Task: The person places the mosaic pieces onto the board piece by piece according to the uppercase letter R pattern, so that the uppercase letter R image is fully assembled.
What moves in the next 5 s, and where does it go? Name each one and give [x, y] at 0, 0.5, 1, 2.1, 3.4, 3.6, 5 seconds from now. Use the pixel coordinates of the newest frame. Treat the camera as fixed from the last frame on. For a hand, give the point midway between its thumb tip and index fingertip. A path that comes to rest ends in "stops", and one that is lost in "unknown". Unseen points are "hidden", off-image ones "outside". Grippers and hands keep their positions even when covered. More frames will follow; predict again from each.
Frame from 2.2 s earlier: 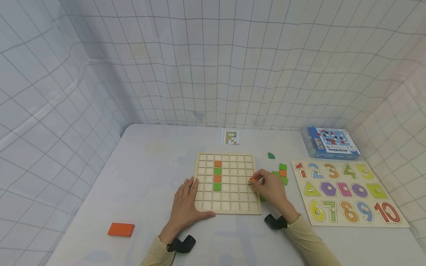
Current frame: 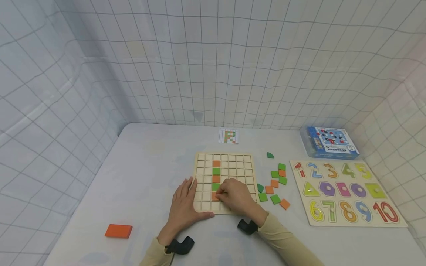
green square tile: [275, 174] [275, 174] [275, 174] hidden [274, 175] [274, 175] [241, 180]
right hand: [210, 196] [211, 196] [228, 182] [265, 168] [265, 175] [265, 176] [236, 181]

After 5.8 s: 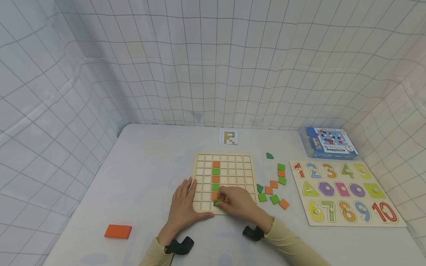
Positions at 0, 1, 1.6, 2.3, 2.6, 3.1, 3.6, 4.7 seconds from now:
right hand: [210, 202] [209, 206] [211, 207] [228, 182] [248, 165] [269, 156] [274, 161] [272, 168]

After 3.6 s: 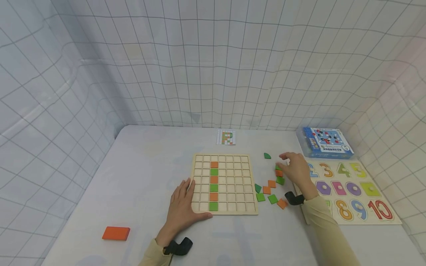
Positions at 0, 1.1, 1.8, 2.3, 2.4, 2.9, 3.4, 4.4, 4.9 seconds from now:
green square tile: [278, 167] [278, 166] [278, 166] [278, 166] [278, 166] [275, 166] [254, 159] [224, 162] [222, 164]
right hand: [272, 161] [270, 168] [270, 168] [270, 167] [270, 167] [268, 166] [247, 159] [217, 161] [215, 163]

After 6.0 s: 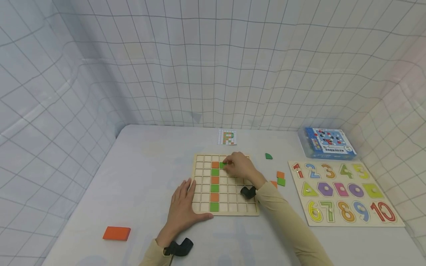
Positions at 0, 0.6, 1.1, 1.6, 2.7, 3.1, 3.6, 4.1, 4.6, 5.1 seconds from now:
orange square tile: [280, 175] [280, 175] [280, 175] hidden [280, 175] [280, 174] [280, 174] [280, 173] [272, 169] [253, 161]
right hand: [217, 166] [221, 162] [236, 154] [253, 150] [270, 171] [271, 174] [271, 175] [272, 174] [263, 168] [244, 162]

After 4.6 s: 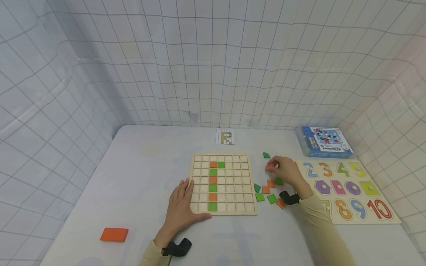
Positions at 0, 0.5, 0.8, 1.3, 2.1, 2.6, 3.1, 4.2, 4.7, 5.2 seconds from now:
orange square tile: [270, 168] [251, 160] [243, 160] [233, 161] [229, 164] stops
right hand: [261, 167] [242, 161] [234, 160] [224, 162] [221, 164] [222, 164] [222, 166] [243, 146] [256, 146] [259, 153]

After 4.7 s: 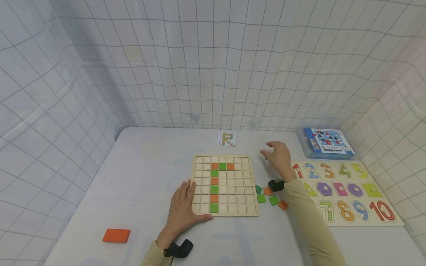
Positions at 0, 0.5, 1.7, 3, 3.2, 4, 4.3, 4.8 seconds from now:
dark green quarter-circle tile: hidden [268, 155] [265, 156] [237, 166] stops
right hand: [257, 148] [260, 154] [258, 157] [231, 165] [231, 166] [232, 168] [232, 169] [239, 165]

